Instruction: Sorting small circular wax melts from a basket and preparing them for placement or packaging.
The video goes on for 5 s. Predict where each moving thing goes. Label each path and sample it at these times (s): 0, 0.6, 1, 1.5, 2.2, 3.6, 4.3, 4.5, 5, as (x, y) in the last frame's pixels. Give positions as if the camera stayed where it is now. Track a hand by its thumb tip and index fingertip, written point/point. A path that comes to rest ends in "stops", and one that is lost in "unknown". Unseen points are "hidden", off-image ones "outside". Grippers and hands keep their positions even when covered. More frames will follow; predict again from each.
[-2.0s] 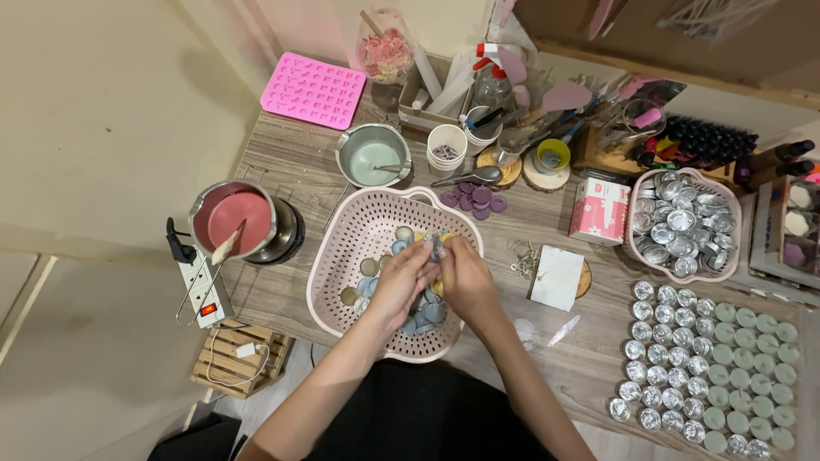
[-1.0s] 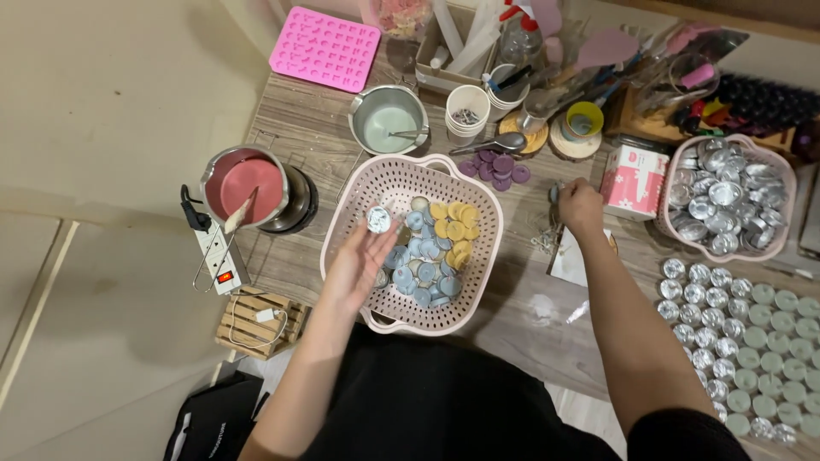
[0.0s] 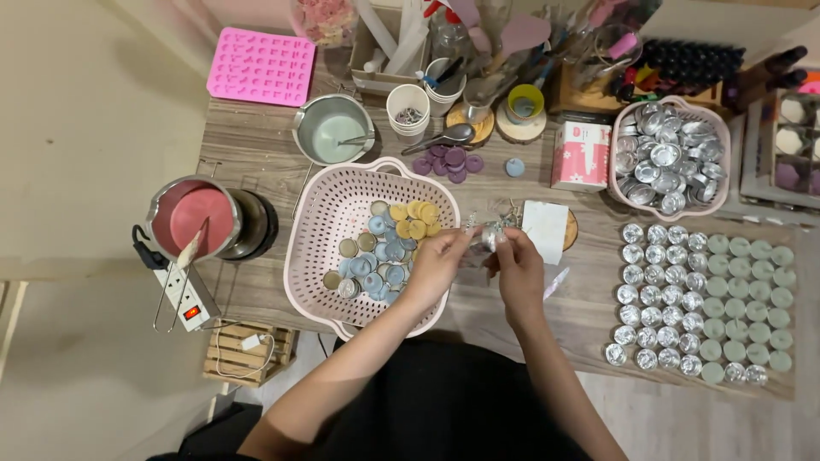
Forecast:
aluminium tealight cup: (492, 237) (446, 231) (410, 235) (400, 237) (396, 233) (322, 125) (320, 111) stops
left hand: (469, 232)/(481, 238) (450, 261)/(436, 213) (418, 248)/(403, 213) (405, 246)/(391, 217) (401, 246)/(388, 212) (319, 125)/(303, 97) (320, 112)/(307, 88) stops
right hand: (500, 237)/(490, 234) (457, 236)/(449, 236) (445, 226)/(432, 234) (422, 232)/(410, 232) (419, 238)/(408, 233) (346, 129)/(338, 128) (344, 108)/(340, 114) stops

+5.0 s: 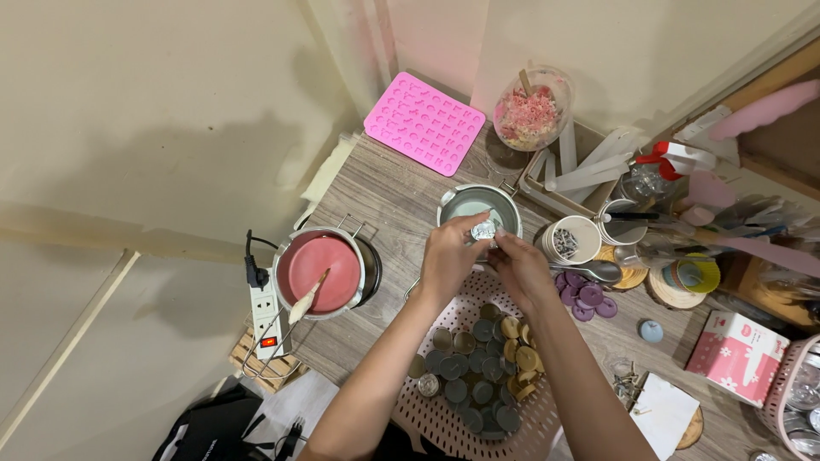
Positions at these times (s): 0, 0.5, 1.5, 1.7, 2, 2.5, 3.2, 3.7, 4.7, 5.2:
aluminium tealight cup: (483, 230) (486, 231) (491, 228) (490, 227) (492, 225) (493, 227) (494, 222) (490, 221) (496, 221) (499, 223)
left hand: (489, 242)/(488, 212) (494, 241)/(487, 214) (499, 240)/(494, 213) (498, 237)/(492, 210) (500, 237)/(492, 208) (502, 237)/(495, 209) (502, 234)/(499, 206) (493, 233)/(493, 204) (504, 233)/(498, 203) (505, 234)/(508, 201)
right hand: (502, 233)/(492, 235) (507, 230)/(495, 233) (510, 228)/(503, 228) (509, 226)/(502, 230) (511, 228)/(504, 231) (514, 228)/(509, 226) (511, 227)/(504, 224) (506, 236)/(503, 225) (518, 225)/(508, 220) (514, 225)/(507, 224)

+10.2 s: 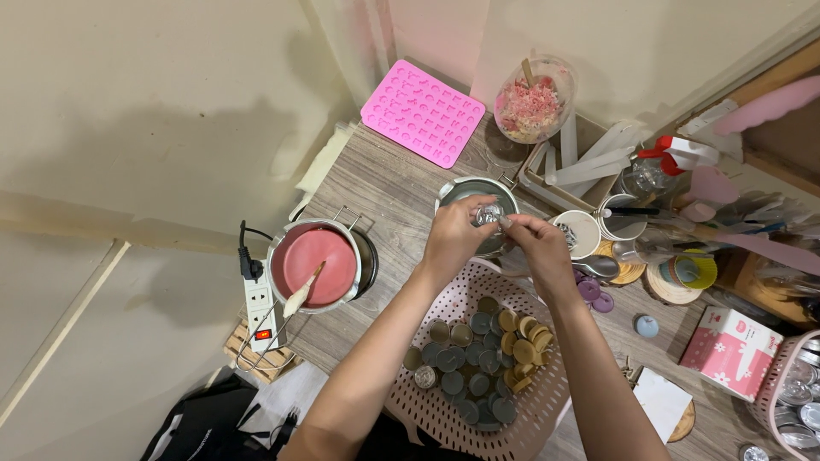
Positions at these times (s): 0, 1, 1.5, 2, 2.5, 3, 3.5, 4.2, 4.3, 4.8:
aluminium tealight cup: (487, 214) (469, 222) (474, 220) (479, 219) (477, 219) (479, 220) (476, 217) (469, 213) (470, 217) (641, 391)
left hand: (499, 222)/(495, 196) (482, 230)/(468, 194) (481, 229)/(467, 184) (484, 229)/(472, 185) (480, 228)/(463, 176) (474, 232)/(464, 176) (481, 229)/(458, 176) (474, 222)/(465, 198) (465, 213)/(466, 201) (607, 364)/(617, 362)
right hand: (508, 223)/(499, 222) (501, 219)/(498, 207) (492, 226)/(484, 221) (494, 224)/(488, 217) (490, 224)/(482, 222) (484, 222)/(481, 229) (493, 211)/(493, 207) (508, 206)/(501, 214) (519, 206)/(508, 200) (634, 382)/(637, 355)

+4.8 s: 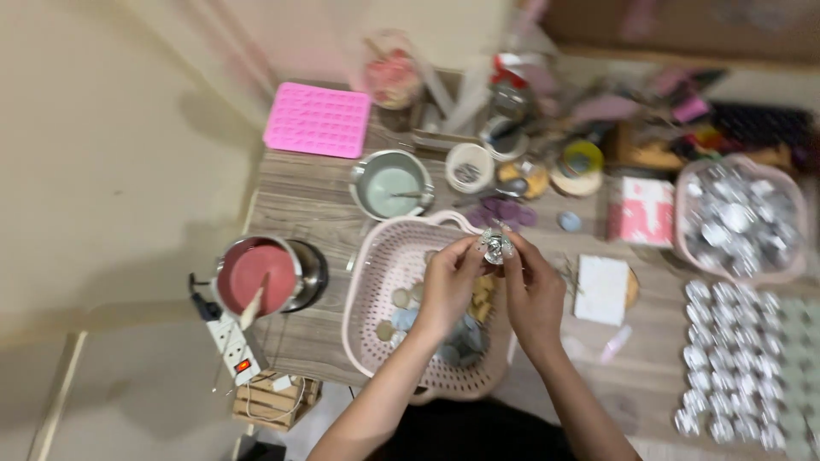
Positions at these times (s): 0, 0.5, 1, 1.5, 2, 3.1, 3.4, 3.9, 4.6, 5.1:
aluminium tealight cup: (496, 247) (660, 428) (690, 439) hidden hidden (648, 416) (764, 341) outside hidden hidden
aluminium tealight cup: (398, 338) (398, 338) (398, 338) (398, 338) (398, 338) (398, 338) (398, 338) (398, 338) (398, 338) (422, 329)
left hand: (483, 245)/(498, 245) (626, 391)/(621, 400) (656, 393)/(649, 373) (638, 383)/(620, 350) (622, 374)/(610, 342) (544, 354)/(531, 318) (506, 352)/(493, 329) (421, 357)/(418, 354) (388, 316)/(380, 303) (365, 351)/(364, 330)
right hand: (507, 252)/(506, 232) (642, 435)/(666, 408) (659, 438)/(683, 421) (634, 415)/(661, 389) (627, 409)/(658, 384) (648, 410)/(651, 414) (779, 341)/(781, 342) (745, 270)/(744, 270) (417, 347)/(418, 321) (413, 363)/(398, 344)

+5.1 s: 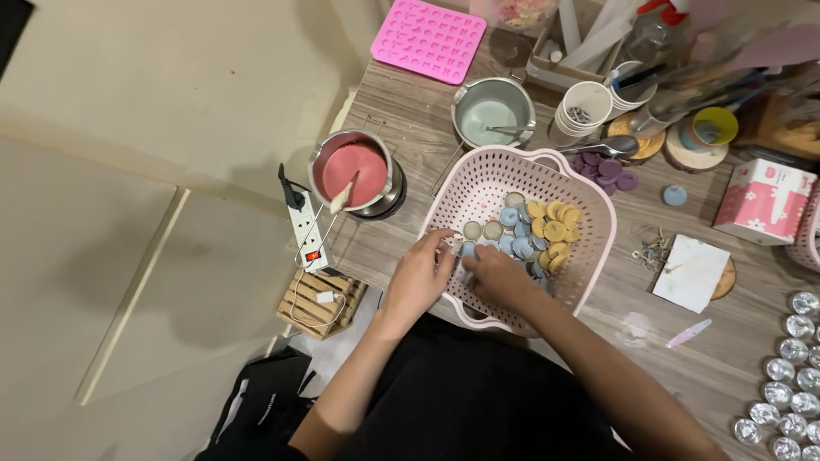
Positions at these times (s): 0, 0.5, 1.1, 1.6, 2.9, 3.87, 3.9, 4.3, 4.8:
aluminium tealight cup: (491, 266) (516, 254) (793, 298) hidden hidden hidden hidden hidden hidden
left hand: (449, 252)/(450, 233) (459, 267)/(459, 249) (481, 276)/(466, 251) (479, 270)/(454, 245) (504, 256)/(493, 230) (514, 312)/(511, 280) (515, 313)/(514, 280) (521, 311)/(517, 290) (513, 313)/(514, 296)
right hand: (479, 285)/(466, 265) (518, 261)/(510, 247) (786, 301)/outside outside (517, 276)/(537, 262) (579, 274)/(578, 273) (591, 272)/(588, 271) (541, 292)/(536, 265) (559, 286)/(554, 275)

